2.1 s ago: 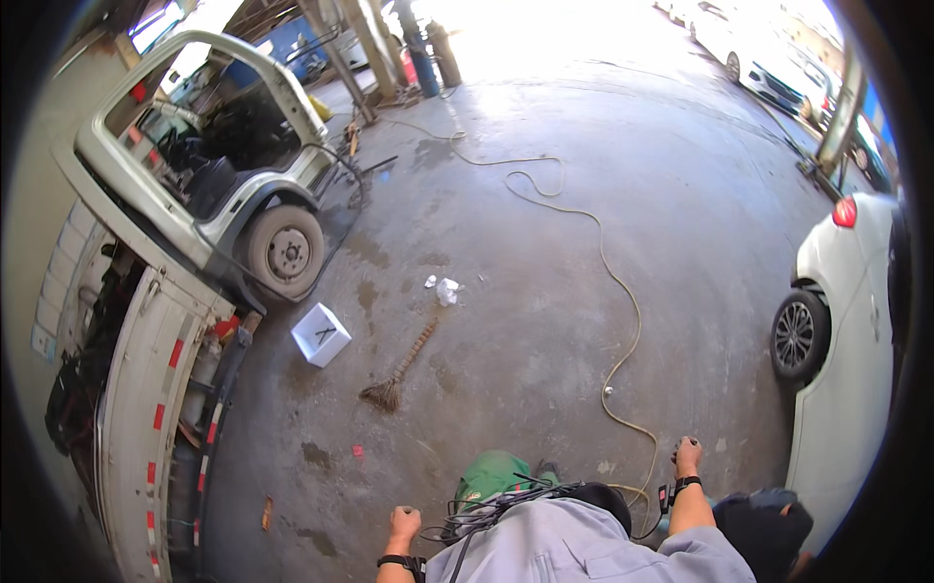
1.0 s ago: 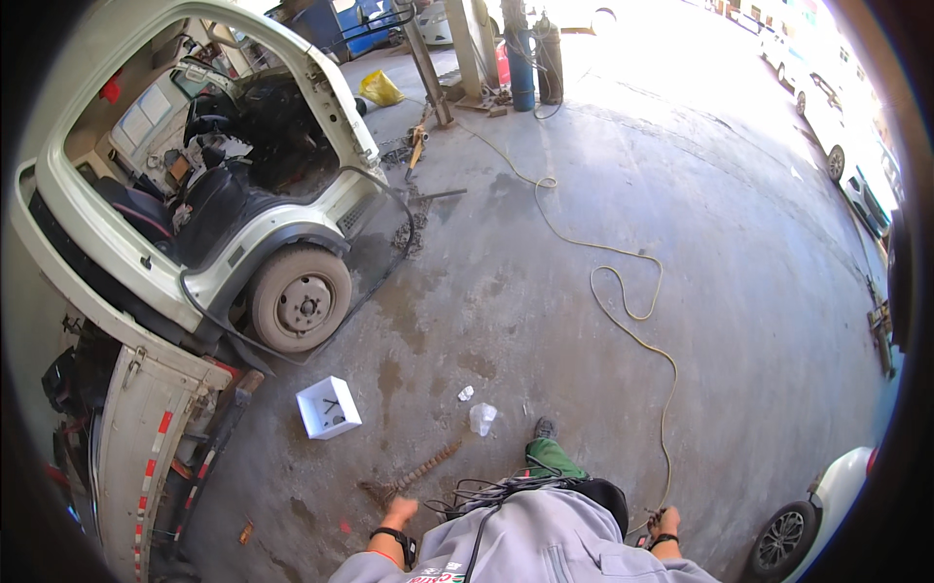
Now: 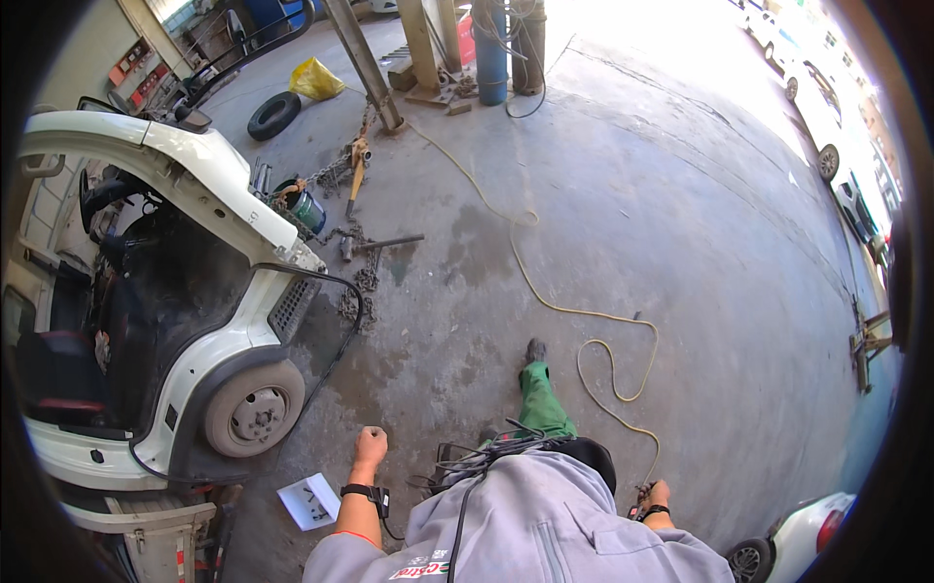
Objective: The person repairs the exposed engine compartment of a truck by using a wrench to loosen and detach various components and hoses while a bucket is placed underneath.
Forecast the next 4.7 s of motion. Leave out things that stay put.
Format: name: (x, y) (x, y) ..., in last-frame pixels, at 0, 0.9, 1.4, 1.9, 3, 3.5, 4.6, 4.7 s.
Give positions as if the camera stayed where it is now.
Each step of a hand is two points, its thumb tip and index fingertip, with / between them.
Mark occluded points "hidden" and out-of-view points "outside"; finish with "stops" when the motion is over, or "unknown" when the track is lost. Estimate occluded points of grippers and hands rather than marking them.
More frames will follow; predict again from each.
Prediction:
metal wrench: (644, 488) (572, 170) (546, 128) (469, 65) (365, 69) (341, 74) (299, 82) (299, 82)
left hand: (380, 433)/(381, 433) (404, 349)/(404, 359) (361, 231)/(360, 241) (423, 250)/(424, 260) (383, 217)/(386, 223) (409, 165)/(415, 168) (341, 178)/(346, 181) (355, 178)/(360, 182)
right hand: (655, 483)/(652, 483) (583, 162)/(578, 169) (557, 122)/(551, 126) (475, 61)/(471, 66) (373, 61)/(370, 68) (346, 67)/(347, 69) (302, 75)/(303, 79) (301, 76)/(302, 80)

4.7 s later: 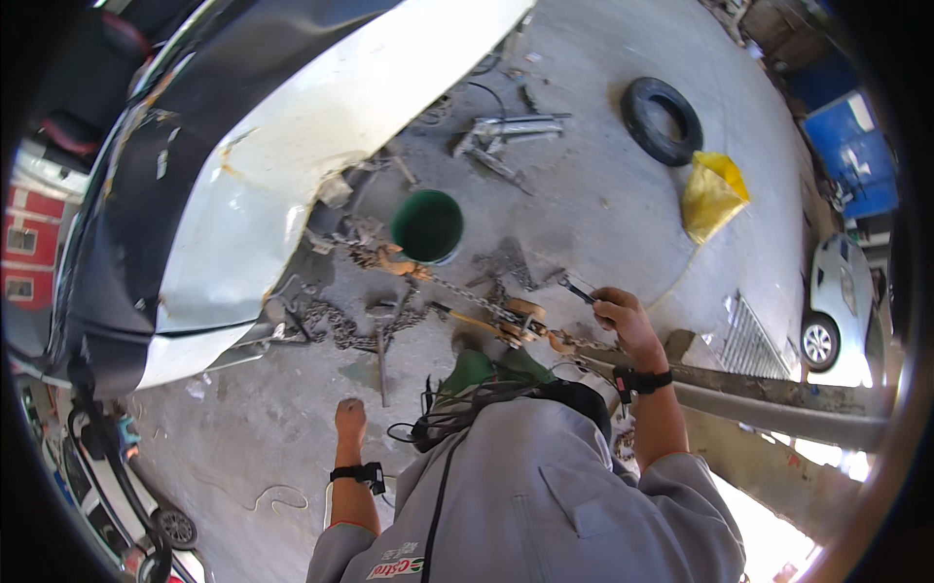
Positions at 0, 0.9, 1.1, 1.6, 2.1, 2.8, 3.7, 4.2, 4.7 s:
metal wrench: (584, 296) (526, 166) (519, 166) (522, 195) (496, 201) (434, 143) (422, 108) (429, 100) (428, 114)
left hand: (359, 404)/(360, 404) (450, 272)/(437, 270) (547, 188)/(529, 182) (539, 201)/(547, 205) (513, 211)/(517, 207) (447, 154)/(445, 148) (427, 117)/(428, 110) (432, 106)/(435, 101) (431, 131)/(424, 122)
right hand: (597, 304)/(589, 301) (534, 175)/(533, 177) (531, 167)/(525, 169) (499, 128)/(490, 120) (458, 86)/(454, 76) (441, 68)/(448, 64) stops

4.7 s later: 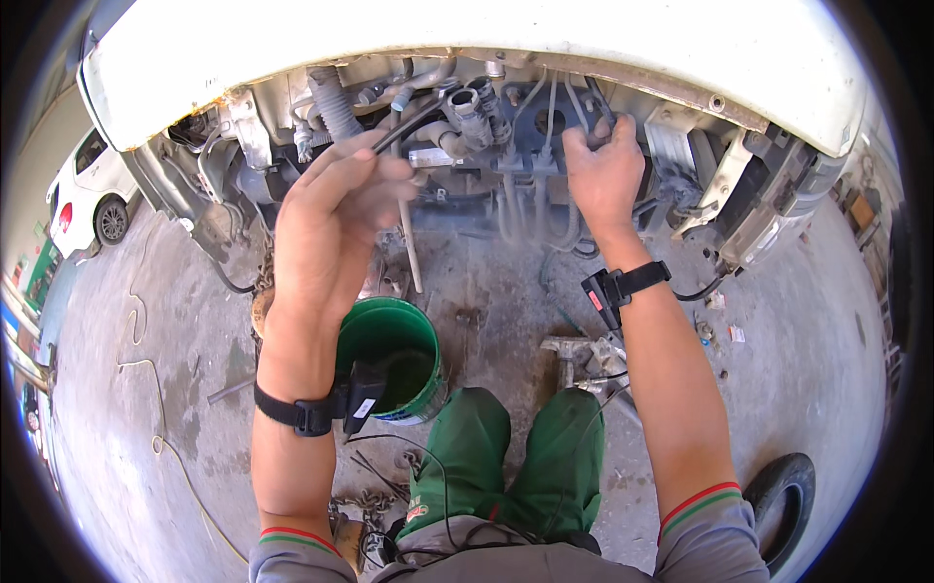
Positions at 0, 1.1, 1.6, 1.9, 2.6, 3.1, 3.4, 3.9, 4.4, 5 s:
metal wrench: (407, 125) (401, 262) (409, 138) (393, 130) (413, 108) (416, 116) (404, 78) (413, 103) (427, 103) (432, 87)
left hand: (362, 152)/(391, 138) (376, 215)/(403, 232) (425, 83)/(441, 89) (421, 78)/(435, 83) (437, 71)/(441, 66) (412, 67)/(434, 70) outside/(456, 61) outside/(451, 73) outside/(464, 70) (356, 5)/(440, 40)
right hand: (578, 132)/(600, 138) (577, 130)/(601, 138) (574, 131)/(597, 136) (572, 132)/(596, 137) (573, 131)/(598, 134) (572, 133)/(597, 134) (575, 132)/(599, 136) (576, 130)/(600, 132) (563, 133)/(584, 110) (501, 70)/(477, 105)

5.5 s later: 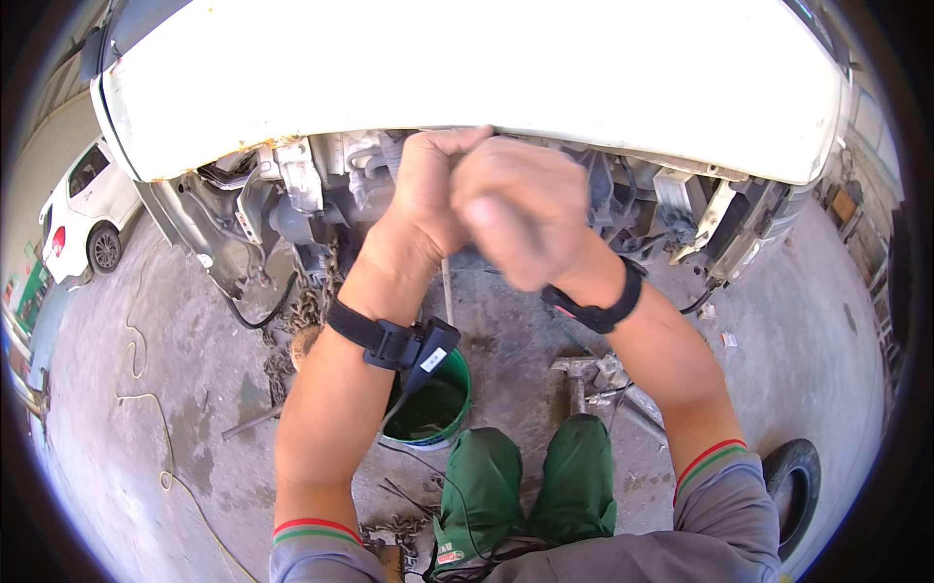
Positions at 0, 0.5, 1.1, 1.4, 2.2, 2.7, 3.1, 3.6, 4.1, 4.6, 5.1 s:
metal wrench: hidden hidden hidden hidden (467, 146) (468, 144) (461, 146) (453, 140) (450, 147) (486, 148) (504, 152)
left hand: (478, 117)/(502, 136) (509, 178)/(513, 194) (491, 161)/(498, 168) (454, 151)/(461, 168) (461, 164)/(439, 178) (461, 158)/(432, 172) (451, 154)/(425, 166) (443, 145)/(422, 158) (435, 152)/(424, 173) (487, 168)/(496, 173) (514, 179)/(522, 177)
right hand: (482, 196)/(491, 206) (442, 198)/(467, 214) (453, 208)/(474, 217) (342, 223)/(368, 219) (603, 171)/(613, 165) (598, 174)/(608, 162) (598, 176)/(603, 168) stops

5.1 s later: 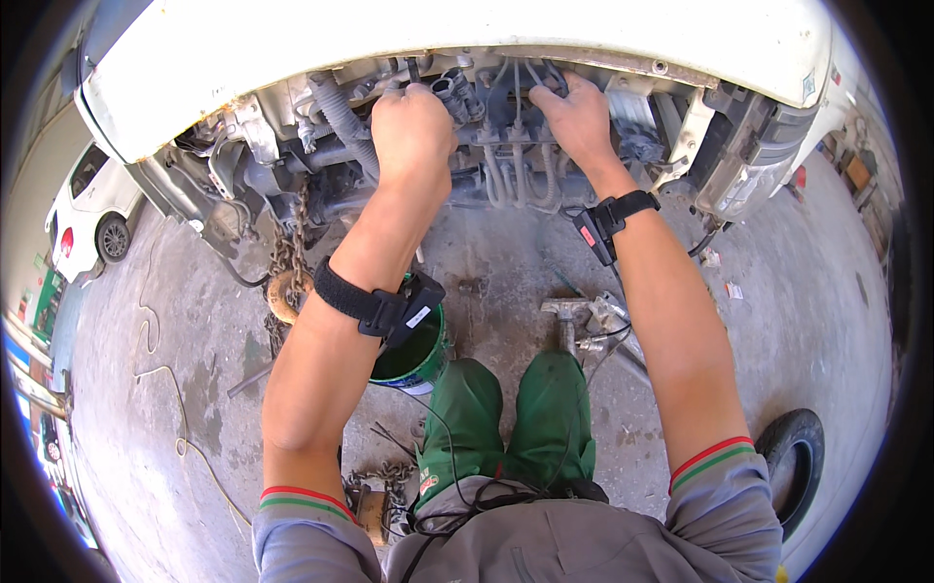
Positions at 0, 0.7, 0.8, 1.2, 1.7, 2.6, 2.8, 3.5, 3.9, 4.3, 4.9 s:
metal wrench: (413, 76) (408, 72) (407, 72) (382, 77) (360, 82) (405, 80) (404, 78) (411, 78) (416, 77) (374, 84) (367, 92)
left hand: (429, 100)/(435, 97) (428, 77)/(431, 89) (429, 86)/(439, 99) (402, 109)/(396, 111) (347, 97)/(334, 97) (422, 95)/(435, 117) (435, 86)/(453, 106) (483, 56)/(491, 77) (452, 71)/(465, 98) (360, 91)/(366, 105) (339, 103)/(354, 118)

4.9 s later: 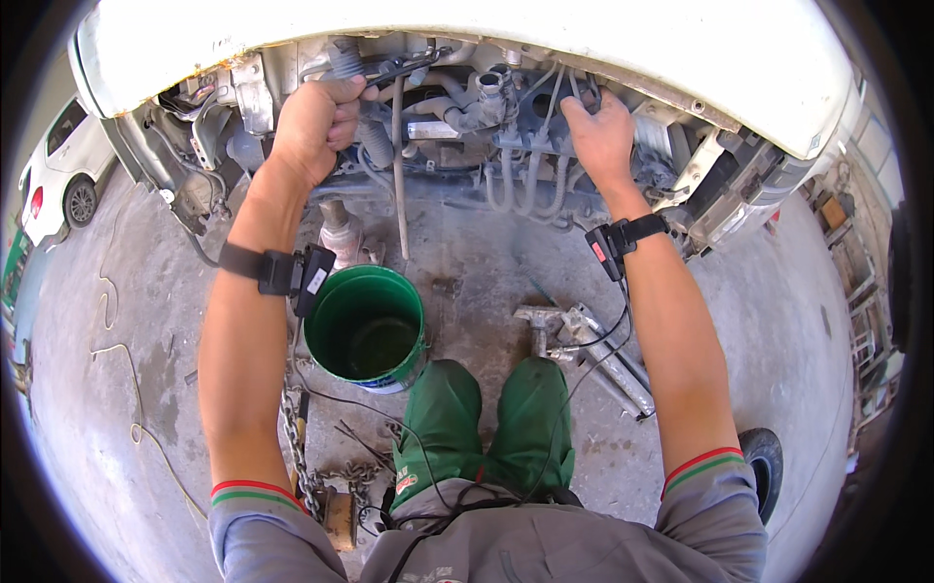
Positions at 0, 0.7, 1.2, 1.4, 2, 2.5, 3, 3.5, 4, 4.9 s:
metal wrench: (397, 70) (459, 64) (475, 63) (480, 66) (429, 67) (393, 75) (457, 61) (466, 66) (446, 58) (386, 60)
left hand: (364, 76)/(376, 95) (481, 74)/(498, 115) (493, 69)/(523, 110) (501, 72)/(532, 119) (416, 74)/(423, 93) (360, 78)/(380, 94) (467, 69)/(496, 107) (484, 73)/(497, 101) (454, 65)/(484, 104) (354, 56)/(362, 82)

